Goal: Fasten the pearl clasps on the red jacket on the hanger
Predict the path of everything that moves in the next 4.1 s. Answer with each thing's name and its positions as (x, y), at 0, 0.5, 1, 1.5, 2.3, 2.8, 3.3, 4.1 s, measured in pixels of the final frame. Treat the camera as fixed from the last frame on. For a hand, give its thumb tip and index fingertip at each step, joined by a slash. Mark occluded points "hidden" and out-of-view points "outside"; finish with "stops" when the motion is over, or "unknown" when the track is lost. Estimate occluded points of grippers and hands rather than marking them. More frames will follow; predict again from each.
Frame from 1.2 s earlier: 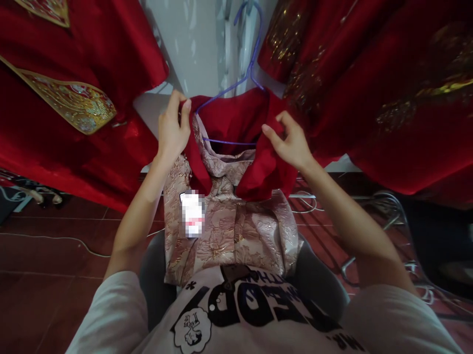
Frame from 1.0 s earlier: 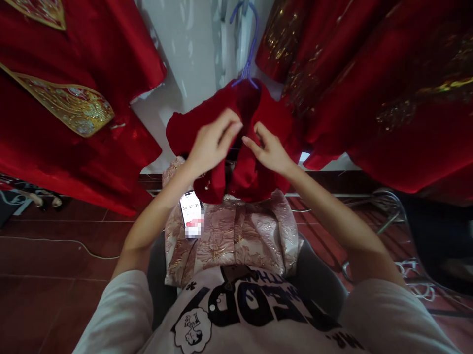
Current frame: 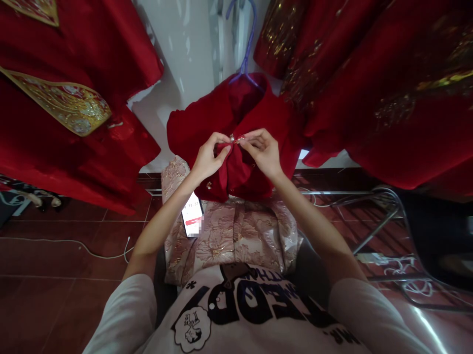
left hand: (229, 147)/(229, 143) (232, 149)/(233, 144) (239, 146)/(235, 146) (241, 146)/(234, 149) (212, 157)/(215, 161) (213, 170)/(215, 163) (208, 170)/(210, 162) (210, 165)/(209, 160)
right hand: (239, 143)/(246, 138) (239, 141)/(245, 138) (239, 144)/(243, 137) (239, 147)/(243, 138) (261, 171)/(267, 159) (257, 170)/(267, 154) (214, 167)/(213, 155) (214, 165)/(216, 155)

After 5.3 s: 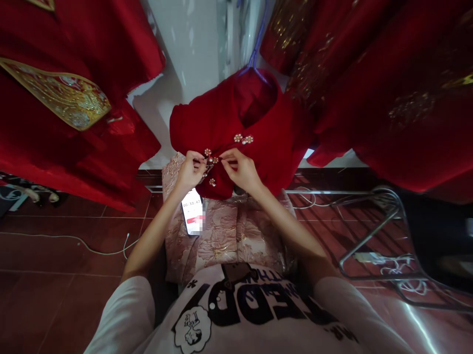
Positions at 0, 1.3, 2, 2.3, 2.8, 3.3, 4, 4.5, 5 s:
left hand: (203, 162)/(203, 159) (211, 185)/(214, 181) (212, 186)/(216, 184) (214, 186)/(216, 183) (214, 185)/(216, 183) (213, 186)/(217, 181) (221, 186)/(218, 183) (222, 180)/(218, 173) (209, 158)/(211, 159)
right hand: (222, 162)/(220, 159) (232, 188)/(233, 187) (229, 182)/(225, 185) (221, 183)/(223, 181) (222, 182)/(222, 181) (228, 173)/(231, 172) (242, 161)/(248, 159) stops

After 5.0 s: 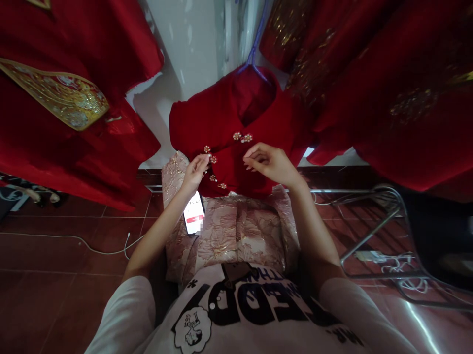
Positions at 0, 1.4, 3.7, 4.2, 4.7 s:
red jacket with pearl clasps: (239, 131) (240, 132) (240, 124) (239, 143) (239, 143)
pink brocade dress: (234, 228) (234, 228) (234, 228) (234, 208) (235, 208)
left hand: (208, 158)/(210, 159) (240, 138)/(245, 131) (190, 115)/(188, 126) (187, 108)/(188, 115) (169, 134)/(167, 139)
right hand: (242, 161)/(248, 160) (254, 153)/(259, 152) (280, 128)/(305, 120) (304, 114)/(303, 114) (314, 135)/(311, 137)

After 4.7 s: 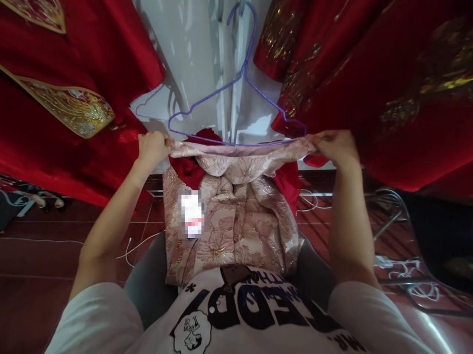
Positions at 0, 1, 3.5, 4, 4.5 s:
left hand: (170, 141)/(168, 145) (218, 161)/(214, 168) unknown
right hand: (307, 140)/(305, 142) (327, 138)/(327, 139) (292, 111)/(292, 118) stops

